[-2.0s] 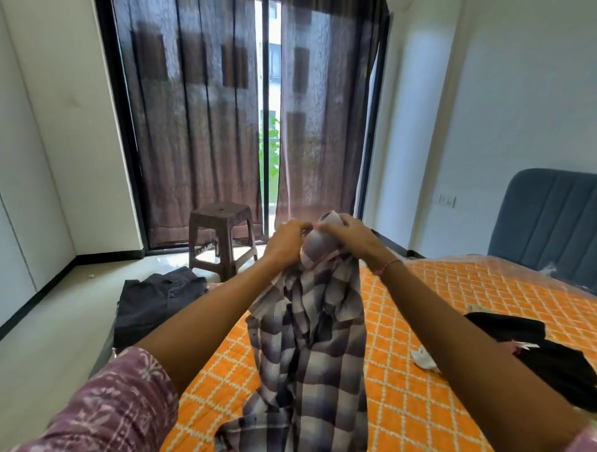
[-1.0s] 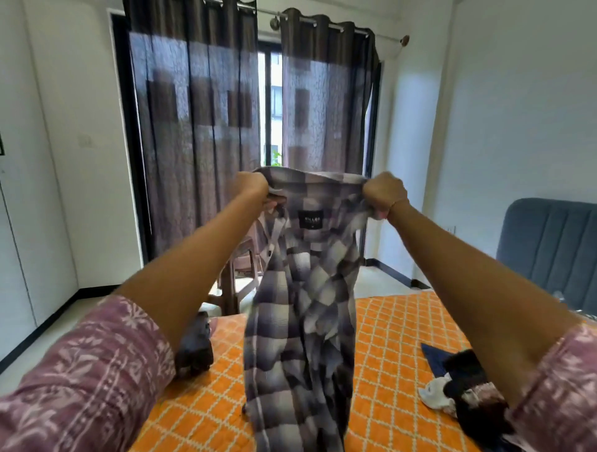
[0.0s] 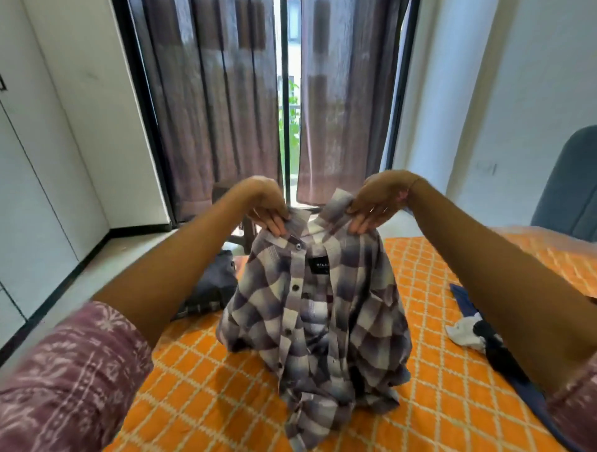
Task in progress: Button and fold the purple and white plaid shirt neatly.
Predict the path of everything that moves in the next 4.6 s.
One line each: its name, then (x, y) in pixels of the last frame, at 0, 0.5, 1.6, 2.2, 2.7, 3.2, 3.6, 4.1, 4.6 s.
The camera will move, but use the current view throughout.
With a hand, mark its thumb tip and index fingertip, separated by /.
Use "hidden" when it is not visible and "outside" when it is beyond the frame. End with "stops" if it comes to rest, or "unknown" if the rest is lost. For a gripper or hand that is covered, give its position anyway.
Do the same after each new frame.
purple and white plaid shirt: (319, 317) (316, 333) outside outside outside outside outside outside outside
left hand: (288, 217)/(282, 224) (317, 365)/(301, 335) (299, 399)/(295, 415) (303, 393)/(305, 393) (310, 387)/(305, 387) (320, 385)/(315, 393) (314, 377)/(311, 382) (321, 368)/(320, 376) (314, 385)/(316, 386)
right hand: (349, 213)/(351, 226) (320, 358)/(332, 326) (323, 397)/(328, 404) (316, 388)/(323, 394) (328, 387)/(333, 395) (331, 376)/(336, 395) (324, 382)/(332, 399) (334, 373)/(329, 385) (326, 381)/(330, 394)

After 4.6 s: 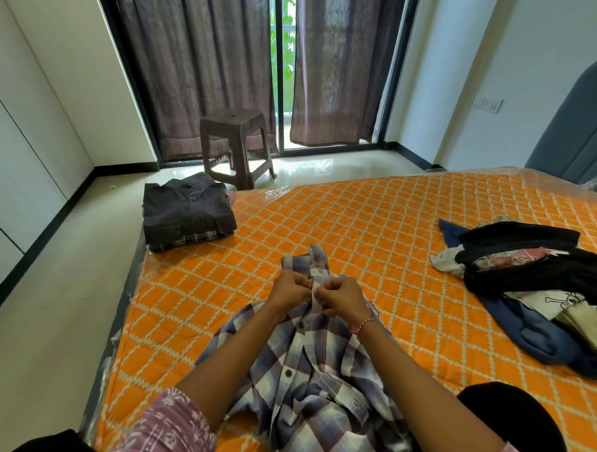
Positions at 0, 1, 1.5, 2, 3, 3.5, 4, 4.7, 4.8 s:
left hand: (308, 297)/(310, 297) (315, 288)/(317, 288) (313, 280)/(315, 285) (312, 282)/(312, 284) (316, 320)/(319, 324) (308, 310)/(301, 313) (292, 306)/(286, 311) (313, 312)/(307, 319) (319, 311)/(314, 319)
right hand: (319, 293)/(322, 303) (319, 284)/(321, 287) (320, 279)/(320, 290) (325, 268)/(325, 274) (321, 321)/(319, 324) (323, 323)/(322, 325) (307, 350)/(314, 327) (322, 317)/(328, 318) (325, 313)/(328, 317)

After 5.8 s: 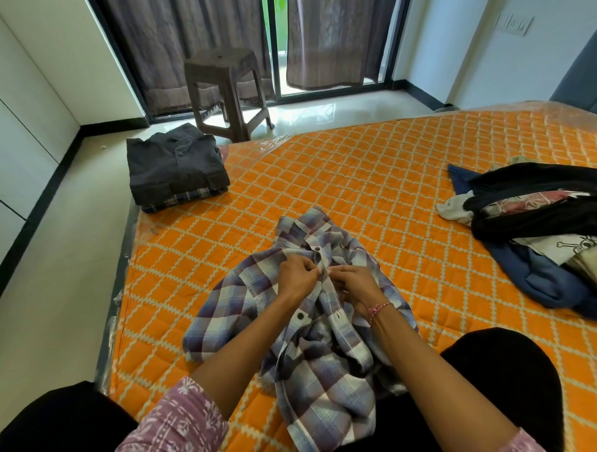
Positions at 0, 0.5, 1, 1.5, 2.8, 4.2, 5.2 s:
left hand: (317, 269)/(318, 278) (320, 272)/(323, 274) (317, 269)/(322, 276) (320, 262)/(322, 274) (334, 298)/(330, 297) (319, 285)/(313, 295) (326, 281)/(323, 292)
right hand: (326, 273)/(323, 274) (324, 271)/(321, 275) (328, 277)/(328, 276) (324, 267)/(325, 270) (339, 295)/(345, 300) (338, 279)/(336, 287) (330, 282)/(326, 286)

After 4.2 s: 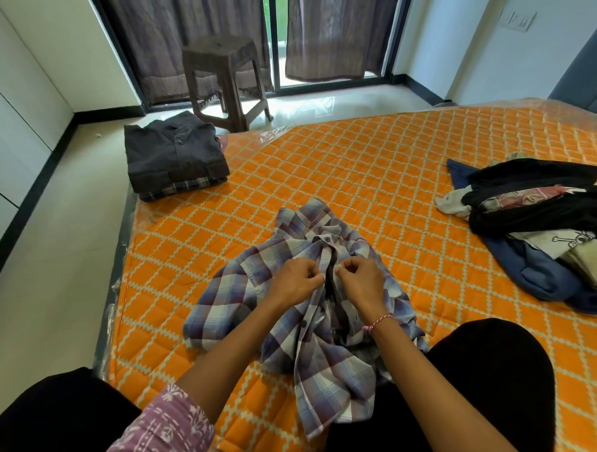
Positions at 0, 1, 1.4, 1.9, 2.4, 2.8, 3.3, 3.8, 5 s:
left hand: (319, 274)/(313, 284) (326, 270)/(324, 281) (328, 269)/(327, 278) (324, 265)/(329, 275) (326, 264)/(327, 277) (330, 260)/(324, 259) (333, 290)/(330, 288) (330, 294)/(327, 298) (330, 286)/(330, 294)
right hand: (338, 268)/(336, 276) (330, 272)/(326, 275) (335, 277)/(329, 277) (329, 272)/(325, 273) (333, 270)/(329, 275) (335, 254)/(334, 255) (340, 274)/(342, 278) (347, 299)/(351, 306) (342, 290)/(340, 297)

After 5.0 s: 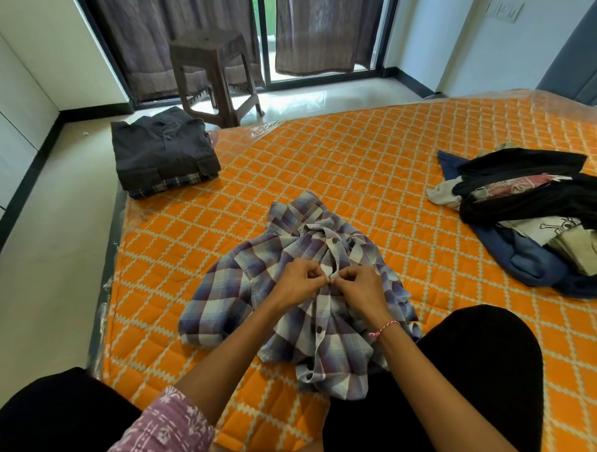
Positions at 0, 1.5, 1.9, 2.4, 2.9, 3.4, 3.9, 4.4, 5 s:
left hand: (324, 278)/(323, 286) (330, 271)/(334, 276) (333, 272)/(333, 270) (350, 274)/(346, 279) (351, 298)/(350, 302) (346, 271)/(346, 273) (312, 239)/(313, 245) (344, 229)/(344, 235) (359, 266)/(359, 271)
right hand: (335, 282)/(334, 288) (336, 273)/(332, 275) (339, 260)/(340, 259) (347, 247)/(342, 245) (360, 294)/(359, 298) (378, 260)/(387, 264) (381, 231)/(389, 245) (350, 192)/(365, 197) (367, 261)/(380, 271)

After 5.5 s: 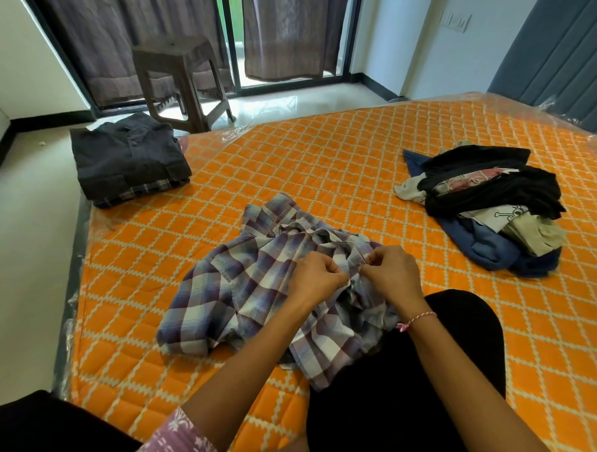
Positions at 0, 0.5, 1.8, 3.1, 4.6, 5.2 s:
purple and white plaid shirt: (282, 289) (285, 289) (282, 287) (282, 286) (298, 273) (297, 279)
left hand: (341, 278)/(339, 286) (344, 273)/(344, 276) (346, 280)/(350, 285) (332, 239)/(337, 246) (308, 212)/(302, 206) (273, 219)/(275, 218)
right hand: (366, 266)/(371, 275) (352, 268)/(350, 272) (359, 275)/(358, 277) (335, 244)/(336, 252) (324, 160)/(319, 162) (317, 211)/(315, 215)

